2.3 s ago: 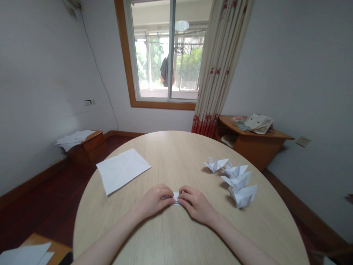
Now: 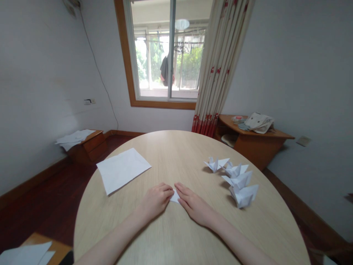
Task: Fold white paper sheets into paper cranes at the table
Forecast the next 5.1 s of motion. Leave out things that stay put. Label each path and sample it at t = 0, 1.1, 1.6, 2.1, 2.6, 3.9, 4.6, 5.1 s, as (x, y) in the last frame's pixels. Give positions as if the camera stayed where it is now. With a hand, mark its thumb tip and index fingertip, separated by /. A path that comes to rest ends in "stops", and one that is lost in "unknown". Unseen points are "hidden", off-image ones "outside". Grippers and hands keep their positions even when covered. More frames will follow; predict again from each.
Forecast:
partly folded white paper crane: (175, 197) (174, 193) (177, 201) stops
left hand: (171, 194)/(175, 197) (169, 192)/(170, 182) (169, 191)/(170, 182) (169, 195)/(175, 196) (169, 208)/(176, 198) (172, 194)/(173, 177) (171, 195)/(173, 190) (172, 194)/(172, 192)
right hand: (178, 199)/(172, 188) (178, 199)/(172, 189) (183, 202)/(174, 199) (183, 203)/(174, 199) (185, 207)/(175, 199) (182, 194)/(178, 190) (181, 194)/(173, 187) (180, 194)/(173, 189)

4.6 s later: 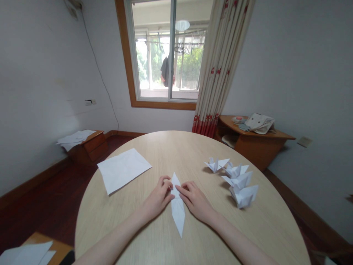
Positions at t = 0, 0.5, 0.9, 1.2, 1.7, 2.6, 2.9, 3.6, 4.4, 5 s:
partly folded white paper crane: (177, 202) (177, 203) (177, 202) (177, 202) (180, 201) (179, 201) (183, 201) (181, 201) (178, 202) (178, 191)
left hand: (172, 195)/(173, 191) (172, 194)/(173, 192) (174, 197)/(172, 194) (175, 196)/(172, 194) (173, 192)/(176, 193) (176, 195)/(179, 191) (177, 197)/(176, 194) (173, 197)/(175, 195) (172, 203)/(177, 197) (177, 199)/(177, 197)
right hand: (181, 194)/(174, 187) (180, 194)/(173, 189) (181, 194)/(176, 185) (183, 192)/(183, 194) (183, 190)/(183, 195) (185, 193)/(178, 195) (187, 194)/(178, 195) (186, 195)/(176, 196) (183, 201)/(181, 201) (181, 197)/(179, 192)

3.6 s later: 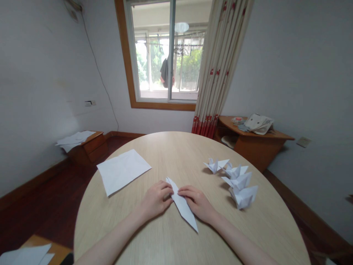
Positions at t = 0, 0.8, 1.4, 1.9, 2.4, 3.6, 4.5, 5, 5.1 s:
partly folded white paper crane: (180, 202) (177, 204) (177, 192) (177, 191) (177, 192) (177, 191) (174, 186) (174, 182) (174, 181)
left hand: (172, 198)/(175, 196) (172, 204)/(176, 198) (177, 200)/(177, 198) (173, 198)/(175, 180) (173, 197)/(178, 190) (177, 199)/(176, 197) (172, 192)/(170, 187) (172, 185)/(173, 187) (172, 185)/(173, 187)
right hand: (186, 196)/(176, 197) (183, 202)/(181, 202) (181, 198)/(179, 194) (182, 197)/(179, 183) (181, 197)/(175, 185) (180, 195)/(175, 185) (179, 191)/(176, 179) (180, 187)/(180, 176) (180, 187)/(180, 175)

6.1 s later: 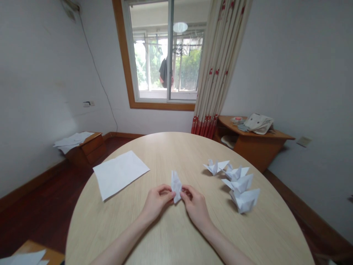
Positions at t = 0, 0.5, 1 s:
right hand: (182, 192)/(178, 189) (178, 192)/(176, 191) (175, 198)/(176, 190)

